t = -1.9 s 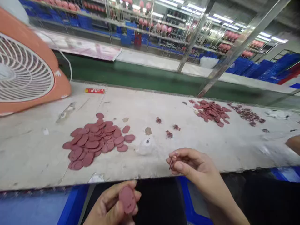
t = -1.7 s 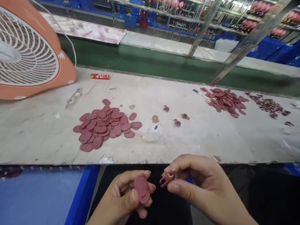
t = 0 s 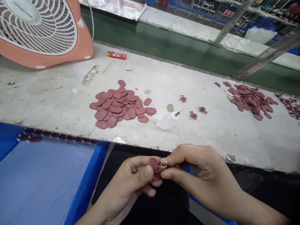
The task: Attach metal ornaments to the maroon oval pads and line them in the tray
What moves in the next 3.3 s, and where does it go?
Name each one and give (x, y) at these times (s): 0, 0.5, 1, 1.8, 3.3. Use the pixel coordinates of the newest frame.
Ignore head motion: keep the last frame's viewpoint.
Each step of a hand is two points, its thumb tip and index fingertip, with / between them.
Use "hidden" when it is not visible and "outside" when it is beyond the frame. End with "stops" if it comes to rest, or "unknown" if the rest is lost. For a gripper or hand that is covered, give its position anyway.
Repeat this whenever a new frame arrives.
maroon oval pad: (154, 168) (154, 168) (152, 168) (151, 170) (143, 178)
small metal ornament: (162, 166) (161, 167) (157, 170) (158, 176) (148, 183)
left hand: (159, 165)/(161, 167) (158, 165)/(161, 168) (156, 165)/(159, 168) (154, 170)/(161, 171) (145, 177)/(155, 169)
right hand: (162, 175)/(164, 174) (162, 174)/(163, 175) (160, 174)/(160, 178) (159, 178)/(158, 180) (155, 197)/(149, 176)

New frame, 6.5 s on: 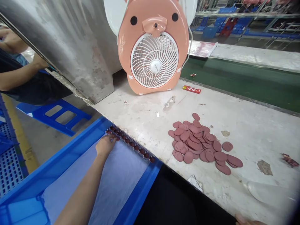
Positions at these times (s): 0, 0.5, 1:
left hand: (116, 140)/(114, 137) (112, 133)/(108, 129) (169, 145)/(170, 138)

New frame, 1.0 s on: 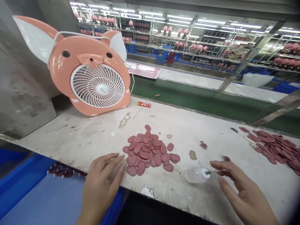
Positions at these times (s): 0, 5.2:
left hand: (122, 165)/(121, 157) outside

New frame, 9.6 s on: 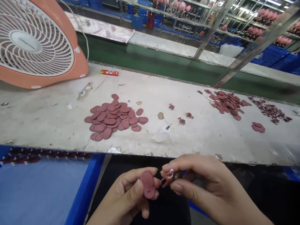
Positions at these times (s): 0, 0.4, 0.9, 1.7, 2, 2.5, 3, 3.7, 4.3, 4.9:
maroon oval pad: hidden (147, 184) (147, 181) (147, 179) (144, 177) (141, 176) (138, 170) (142, 175) (141, 175) (129, 172)
small metal ornament: (168, 177) (155, 180) (152, 178) (150, 178) (148, 176) (144, 177) (143, 175) (145, 178) (143, 177) (138, 175)
right hand: (172, 184)/(166, 175) (157, 187)/(150, 184) (156, 186)/(152, 189) (157, 183)/(152, 188) (156, 180)/(150, 186) (151, 179)/(145, 184) (151, 175)/(143, 181) (150, 177)/(142, 181) (150, 177)/(142, 183) (156, 177)/(148, 162)

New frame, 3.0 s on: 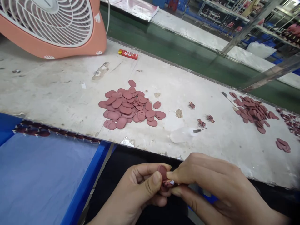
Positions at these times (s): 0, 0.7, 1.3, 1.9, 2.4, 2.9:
maroon oval pad: (163, 176) (165, 181) (164, 181) (153, 177) (148, 175) (148, 169)
small metal ornament: (169, 183) (171, 187) (169, 186) (165, 183) (154, 177) (154, 174)
left hand: (169, 172)/(173, 176) (168, 175)/(176, 177) (167, 175)/(175, 180) (159, 178)/(159, 164) (148, 167)/(156, 167) (140, 162)/(150, 158)
right hand: (177, 184)/(170, 191) (178, 188)/(172, 194) (179, 188)/(173, 197) (187, 190)/(182, 172) (167, 188)/(159, 167) (157, 179)/(152, 171)

